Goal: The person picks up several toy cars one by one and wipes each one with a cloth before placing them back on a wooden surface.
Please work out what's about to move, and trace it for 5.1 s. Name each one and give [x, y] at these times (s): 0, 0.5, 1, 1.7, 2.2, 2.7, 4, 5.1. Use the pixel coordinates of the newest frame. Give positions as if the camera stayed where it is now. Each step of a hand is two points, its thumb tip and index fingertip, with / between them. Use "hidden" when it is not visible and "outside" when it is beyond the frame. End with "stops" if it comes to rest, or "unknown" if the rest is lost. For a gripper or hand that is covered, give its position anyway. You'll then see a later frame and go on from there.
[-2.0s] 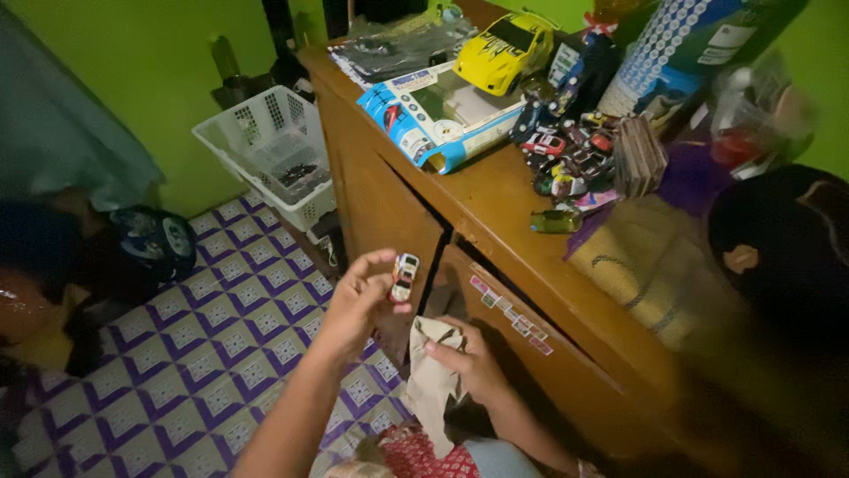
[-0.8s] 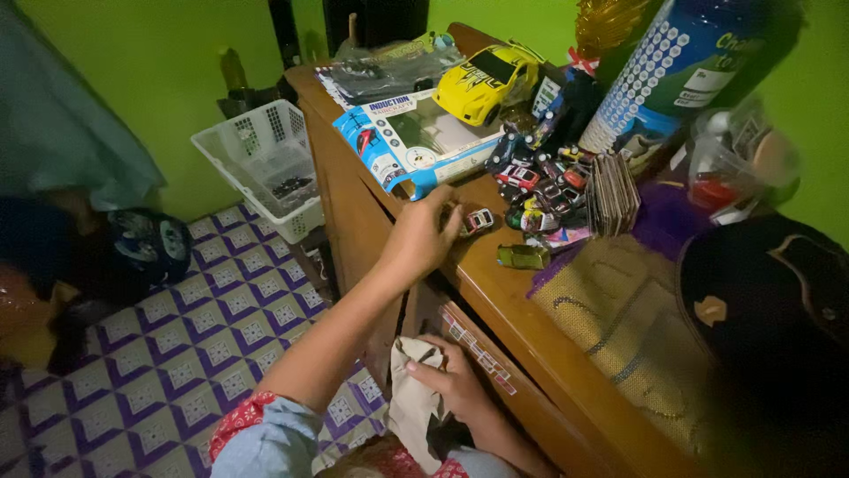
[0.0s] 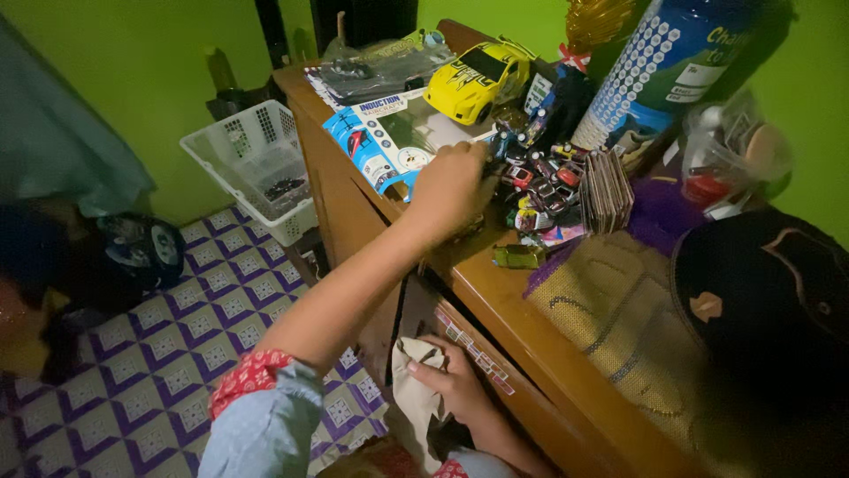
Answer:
blue toy car: [499, 146] [492, 149] [484, 153] [396, 310] [367, 349] [378, 318] [379, 321] [367, 349]
beige cloth: [418, 396] [421, 392] [417, 393] [403, 377] [405, 384] [383, 401] [392, 394] [401, 392]
left hand: [494, 179]/[483, 157] [489, 165]/[492, 136] [474, 177]/[464, 140] [384, 336]/[391, 304] [345, 370]/[364, 335] [365, 327]/[372, 310] [368, 344]/[364, 333] [362, 352]/[355, 337]
right hand: [413, 365]/[409, 349] [418, 364]/[414, 347] [414, 363]/[411, 345] [412, 348]/[412, 325] [412, 353]/[407, 320] [386, 371]/[386, 354] [399, 361]/[402, 306] [405, 363]/[400, 343]

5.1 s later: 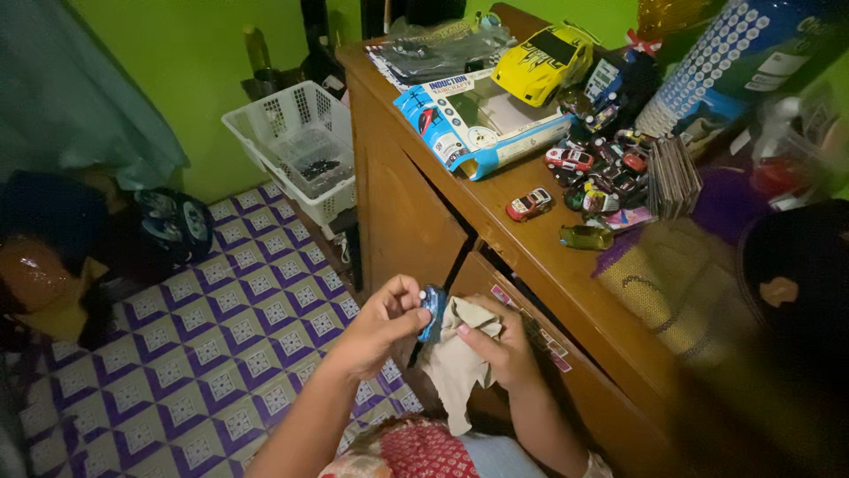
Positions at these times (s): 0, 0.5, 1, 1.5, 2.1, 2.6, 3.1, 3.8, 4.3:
white toy car with red and orange markings: [529, 204] [529, 204] [529, 204] [529, 204] [522, 196] [454, 277] [421, 293] [381, 306] [345, 328]
blue toy car: [431, 313] [436, 308] [433, 312] [475, 226] [441, 253] [412, 276] [403, 321] [366, 322] [327, 350]
beige cloth: [459, 357] [462, 359] [474, 345] [477, 358] [485, 357] [486, 339] [443, 362] [419, 371] [387, 395]
left hand: [428, 315]/[420, 302] [437, 331]/[442, 292] [434, 314]/[448, 285] [499, 241]/[485, 203] [516, 213]/[500, 192] [445, 293]/[443, 275] [412, 275]/[433, 274] [393, 315]/[399, 293] [352, 334]/[362, 313]
right hand: [464, 330]/[458, 312] [459, 338]/[455, 323] [485, 319]/[487, 295] [487, 334]/[483, 314] [492, 331]/[487, 316] [508, 311]/[504, 281] [444, 340]/[440, 316] [416, 352]/[417, 321] [376, 372]/[373, 350]

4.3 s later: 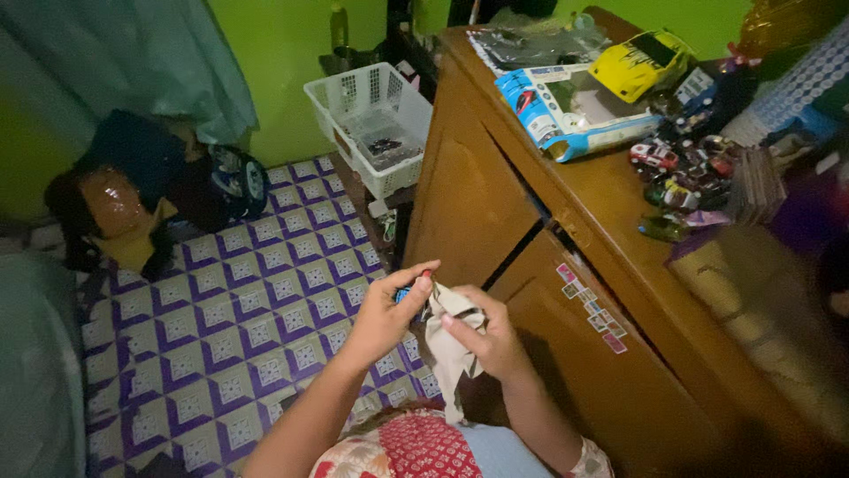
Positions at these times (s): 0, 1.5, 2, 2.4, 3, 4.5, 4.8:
white toy car with red and orange markings: [426, 275] [327, 266] [348, 185] hidden hidden hidden hidden
blue toy car: [403, 293] [317, 287] [340, 196] [367, 154] hidden hidden hidden
beige cloth: [451, 344] [397, 322] [392, 249] [398, 229] [392, 236] [492, 353] [505, 350]
left hand: [430, 282]/[436, 267] [314, 258]/[324, 250] [332, 178]/[339, 182] [359, 133]/[374, 140] [358, 157]/[365, 161] [544, 216]/[549, 197] [622, 188]/[630, 147]
right hand: [444, 321]/[442, 302] [390, 297]/[389, 288] [385, 227]/[382, 224] [395, 217]/[393, 220] [388, 223]/[385, 223] [484, 336]/[484, 328] [494, 333]/[492, 331]

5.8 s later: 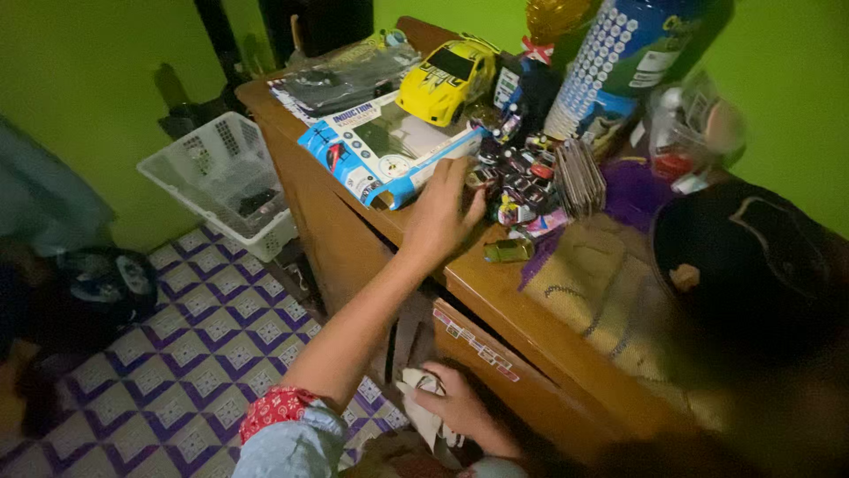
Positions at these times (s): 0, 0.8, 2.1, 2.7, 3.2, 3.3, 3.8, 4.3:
red and white toy car: [480, 177] [393, 297] hidden [391, 379] [340, 435] [319, 452] outside outside
beige cloth: [426, 412] [445, 403] [423, 409] [430, 418] [391, 437] [371, 450] outside outside
left hand: [480, 196]/[471, 158] [386, 312]/[371, 299] [393, 381]/[399, 390] [360, 359]/[396, 354] [299, 408]/[352, 406] [275, 426]/[330, 420] outside/[230, 474] [233, 468]/[258, 460]
right hand: [414, 392]/[422, 370] [447, 379]/[445, 365] [417, 390]/[417, 370] [417, 410]/[412, 388] [378, 417]/[373, 398] [357, 433]/[352, 413] outside outside

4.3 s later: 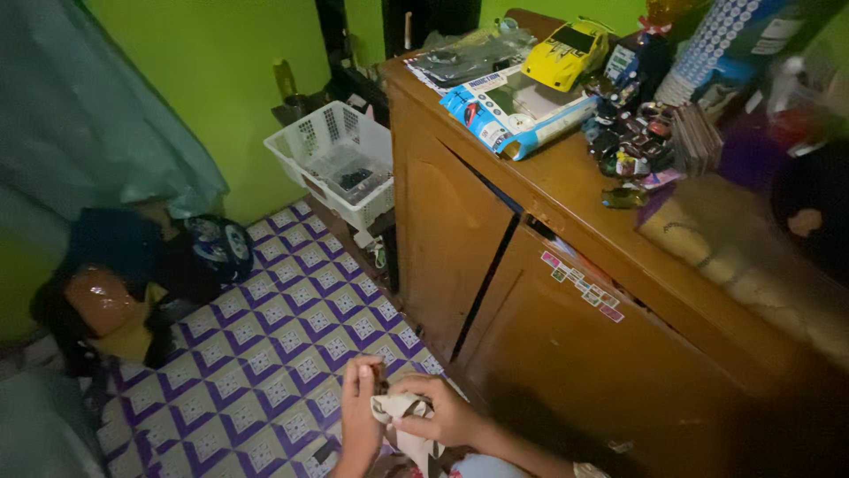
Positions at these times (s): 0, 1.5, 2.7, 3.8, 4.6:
red and white toy car: [378, 380] [463, 323] [468, 297] hidden [469, 309]
beige cloth: [410, 426] [491, 359] [496, 339] [495, 344] [496, 331]
left hand: [364, 366]/[381, 366] [450, 297]/[465, 299] [458, 277]/[476, 282] [455, 291]/[472, 287] [458, 293]/[474, 300]
right hand: [398, 426]/[391, 405] [483, 350]/[479, 336] [488, 327]/[481, 310] [481, 333]/[476, 318] [487, 309]/[481, 298]

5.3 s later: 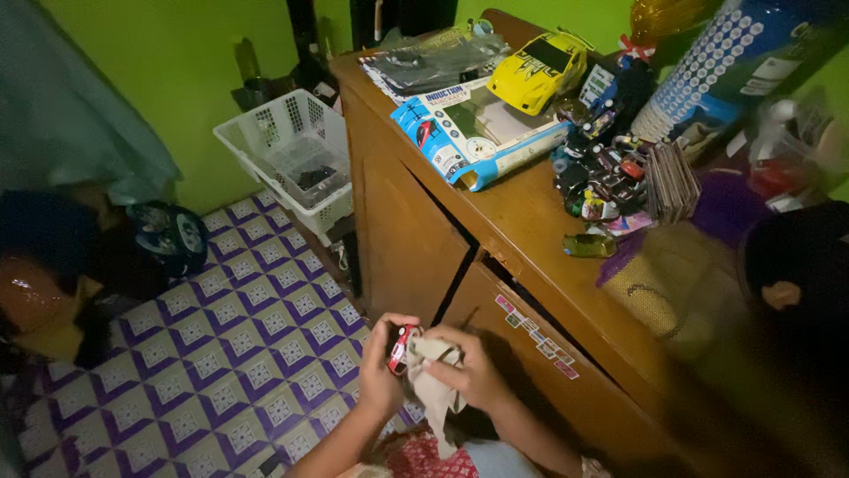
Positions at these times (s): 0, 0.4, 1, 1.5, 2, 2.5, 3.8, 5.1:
red and white toy car: [401, 348] [421, 332] [435, 318] [428, 344] [406, 332] hidden [461, 257] hidden
beige cloth: [435, 384] [453, 359] [456, 384] [455, 377] [430, 399] [449, 392] [468, 381] [481, 368]
left hand: [377, 322]/[410, 323] [388, 300]/[430, 308] [400, 302]/[443, 297] [402, 325]/[440, 324] [385, 330]/[418, 316] [432, 345]/[445, 332] [485, 261]/[481, 248] [586, 200]/[599, 169]
right hand: [426, 367]/[421, 352] [457, 332]/[452, 316] [446, 365]/[445, 345] [450, 353]/[447, 335] [419, 378]/[416, 362] [445, 369]/[445, 346] [468, 354]/[465, 337] [477, 347]/[474, 328]

